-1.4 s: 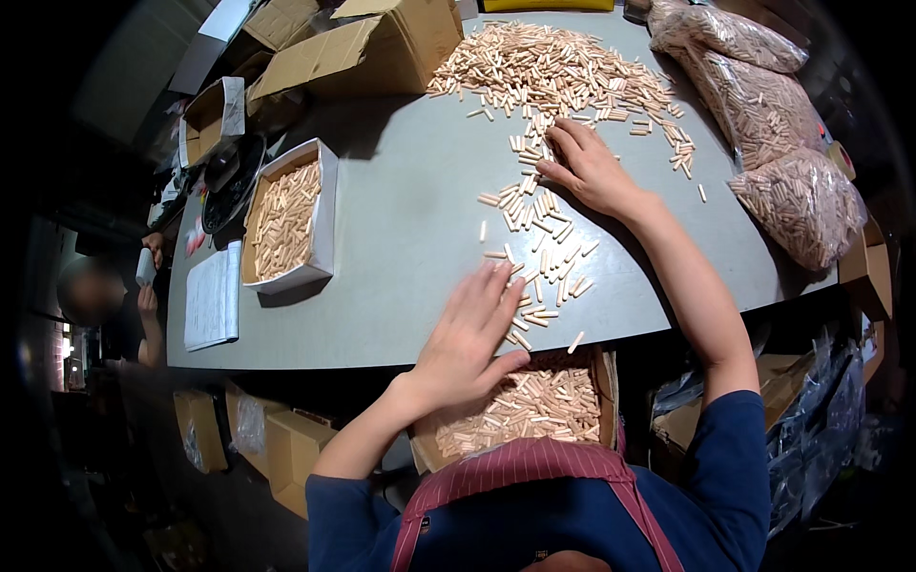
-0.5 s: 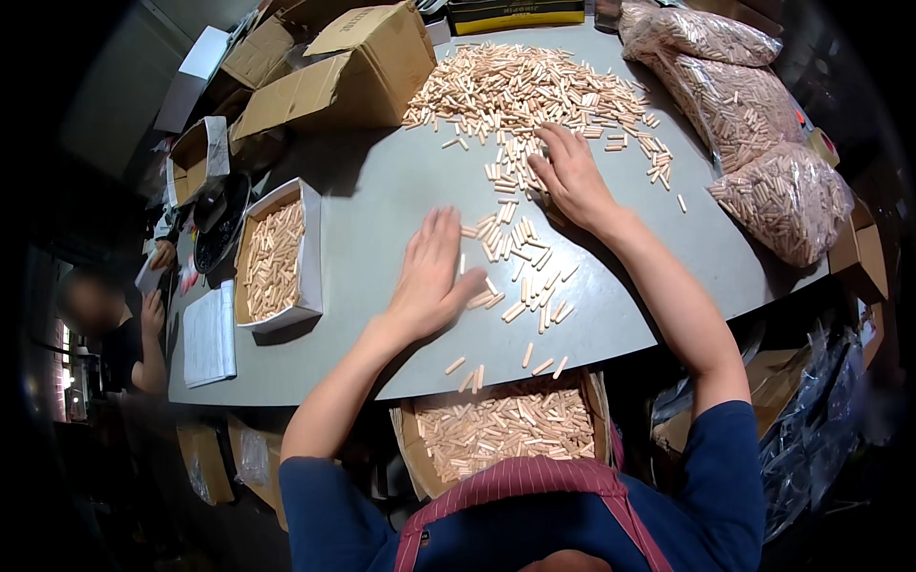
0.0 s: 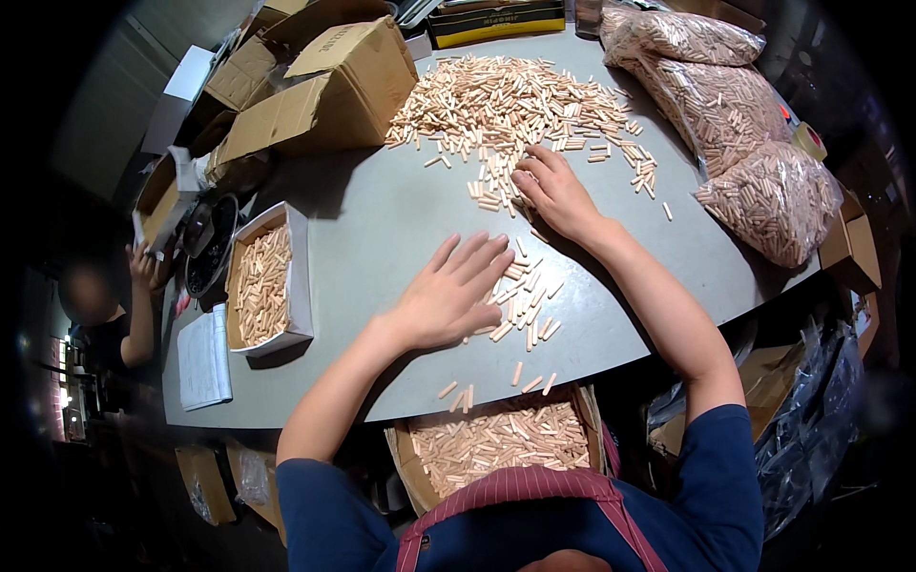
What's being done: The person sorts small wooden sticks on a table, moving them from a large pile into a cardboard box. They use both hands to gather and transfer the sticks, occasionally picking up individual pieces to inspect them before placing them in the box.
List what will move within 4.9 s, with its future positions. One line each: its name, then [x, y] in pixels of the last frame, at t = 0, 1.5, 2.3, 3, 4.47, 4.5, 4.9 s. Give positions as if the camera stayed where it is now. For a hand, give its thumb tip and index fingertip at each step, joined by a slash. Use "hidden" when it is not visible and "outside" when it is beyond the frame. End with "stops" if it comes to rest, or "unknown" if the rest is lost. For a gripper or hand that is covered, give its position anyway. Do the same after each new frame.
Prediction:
bunch of small wooden sticks: [515, 293] [510, 317] [507, 330] stops
left hand: [495, 311]/[506, 251] [459, 332]/[469, 285] [387, 322]/[407, 291] [433, 404]/[457, 375] [473, 430]/[495, 438] [460, 429]/[486, 440] [440, 299]/[403, 248]
right hand: [519, 183]/[514, 173] [513, 184]/[520, 163] [513, 184]/[521, 163] [507, 193]/[515, 178] [515, 174]/[516, 165] [514, 173]/[515, 164] [524, 155]/[534, 137]

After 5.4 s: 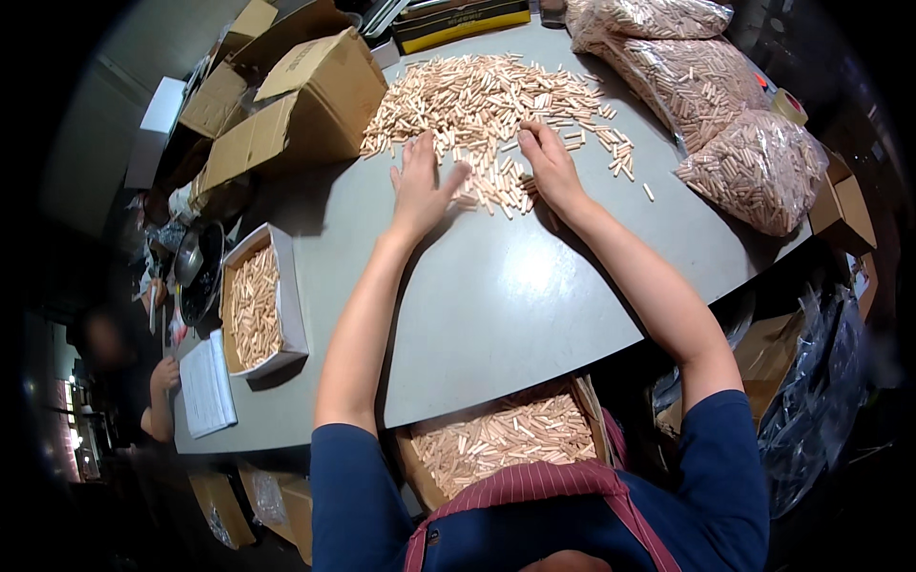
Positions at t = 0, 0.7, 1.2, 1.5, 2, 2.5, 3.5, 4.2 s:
bunch of small wooden sticks: [491, 179] [499, 181] [494, 214] [491, 251] [473, 276] [472, 289] [467, 281] [465, 294]
left hand: [472, 168]/[426, 132] [485, 151]/[493, 134] [478, 208]/[492, 185] [472, 269]/[487, 231] [478, 372]/[478, 314] [466, 382]/[431, 316] [497, 375]/[497, 315] [505, 353]/[513, 342]
right hand: [521, 134]/[521, 127] [526, 133]/[510, 140] [511, 154]/[501, 155] [506, 159]/[497, 158] [504, 160]/[495, 159] [502, 158]/[496, 151] [502, 161]/[495, 155] [499, 172]/[491, 167]

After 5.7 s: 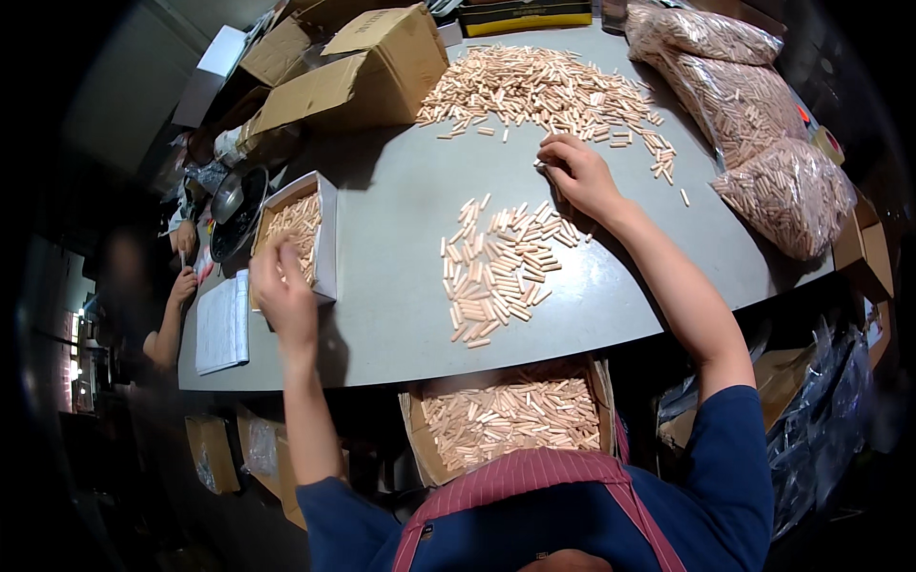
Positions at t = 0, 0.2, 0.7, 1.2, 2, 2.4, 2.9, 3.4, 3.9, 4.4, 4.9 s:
left hand: [291, 250]/[291, 233] [327, 270]/[316, 237] [456, 321]/[447, 299] [459, 327]/[454, 316] [350, 282]/[345, 248] [456, 333]/[471, 311] [444, 366]/[473, 347] [524, 375]/[520, 296] [437, 339]/[435, 290] [448, 368]/[464, 328] [454, 364]/[453, 353]

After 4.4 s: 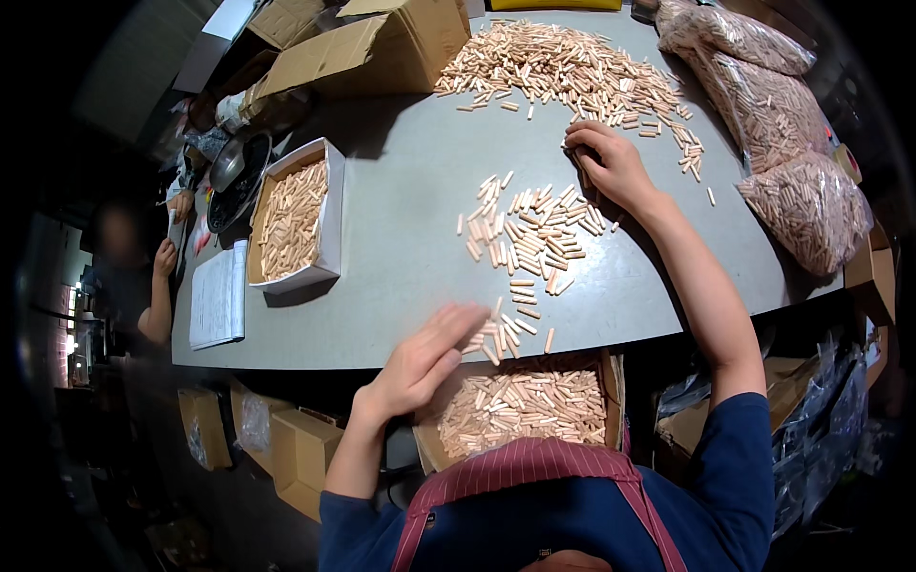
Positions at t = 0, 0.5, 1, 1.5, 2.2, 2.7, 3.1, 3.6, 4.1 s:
bunch of small wooden sticks: [527, 246] [527, 246] [527, 246] [527, 246] [527, 246] [528, 246] [531, 232] [531, 232] [548, 243]
left hand: [459, 354]/[478, 311] [465, 349]/[465, 337] [469, 349]/[466, 335] [404, 290]/[400, 283] [462, 319]/[478, 281] [499, 320]/[521, 281] [535, 369]/[568, 345] [461, 212]/[459, 176] [541, 264]/[561, 218]

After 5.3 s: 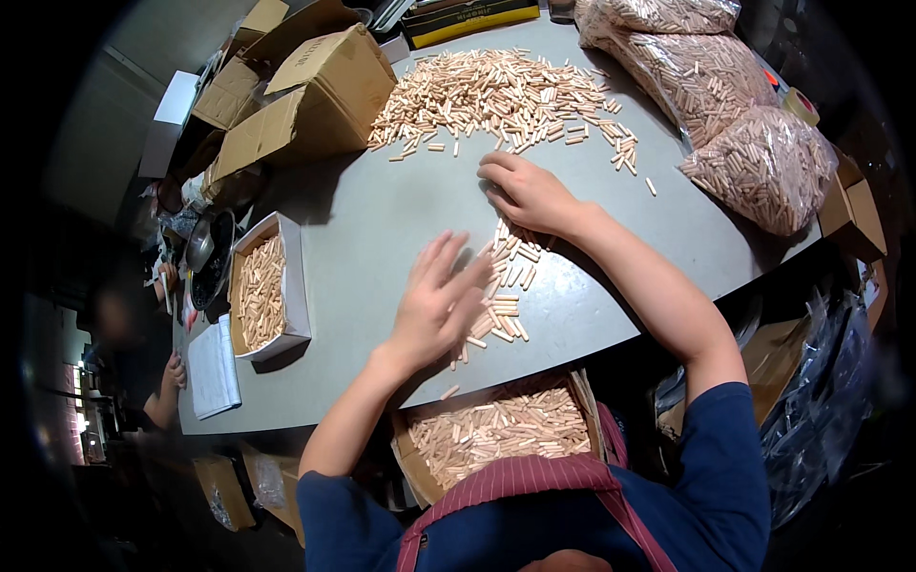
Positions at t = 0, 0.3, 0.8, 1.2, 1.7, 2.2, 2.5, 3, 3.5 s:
bunch of small wooden sticks: [495, 286] [492, 294] [482, 303] [483, 303] [483, 303] [470, 317] stops
small wooden stick: hidden hidden hidden [428, 235] [428, 235] [429, 247] [429, 255] [429, 268] [429, 269]
left hand: [473, 294]/[485, 263] [466, 325]/[464, 274] [465, 348]/[437, 286] [459, 341]/[440, 282] [455, 328]/[439, 279] [437, 251]/[448, 221] [435, 273]/[451, 250] [447, 277]/[443, 271] [440, 277]/[440, 272]
right hand: [489, 193]/[483, 177] [492, 192]/[485, 176] [489, 213]/[476, 185] [492, 240]/[491, 225] [489, 230]/[492, 222] [488, 233]/[489, 226] [483, 239]/[480, 231] [461, 261]/[460, 252] [464, 267]/[456, 258]

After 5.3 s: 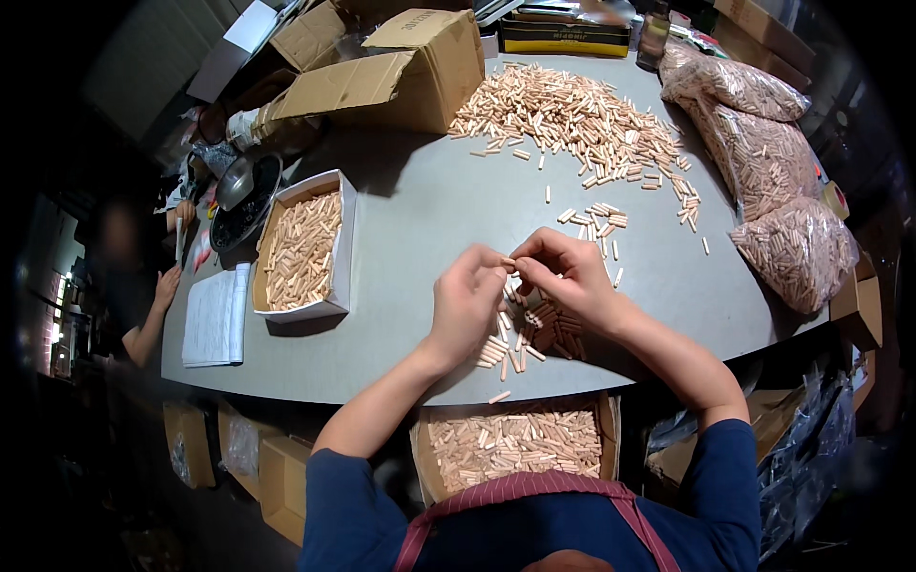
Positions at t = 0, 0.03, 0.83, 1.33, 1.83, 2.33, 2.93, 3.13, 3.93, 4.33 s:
left hand: [500, 269]/[506, 272] [500, 270]/[507, 271] [497, 259]/[506, 266] [501, 272]/[512, 280] [497, 272]/[506, 288] [488, 265]/[495, 297] [476, 257]/[487, 257] [473, 269]/[492, 250] [475, 289]/[473, 280] [330, 247]/[320, 233]
right hand: [523, 268]/[516, 263] [523, 265]/[516, 262] [532, 253]/[521, 246] [527, 259]/[511, 259] [523, 274]/[506, 269] [529, 267]/[520, 263] [552, 241]/[545, 235] [588, 202]/[582, 194] [597, 192]/[588, 182] [601, 189]/[590, 178]

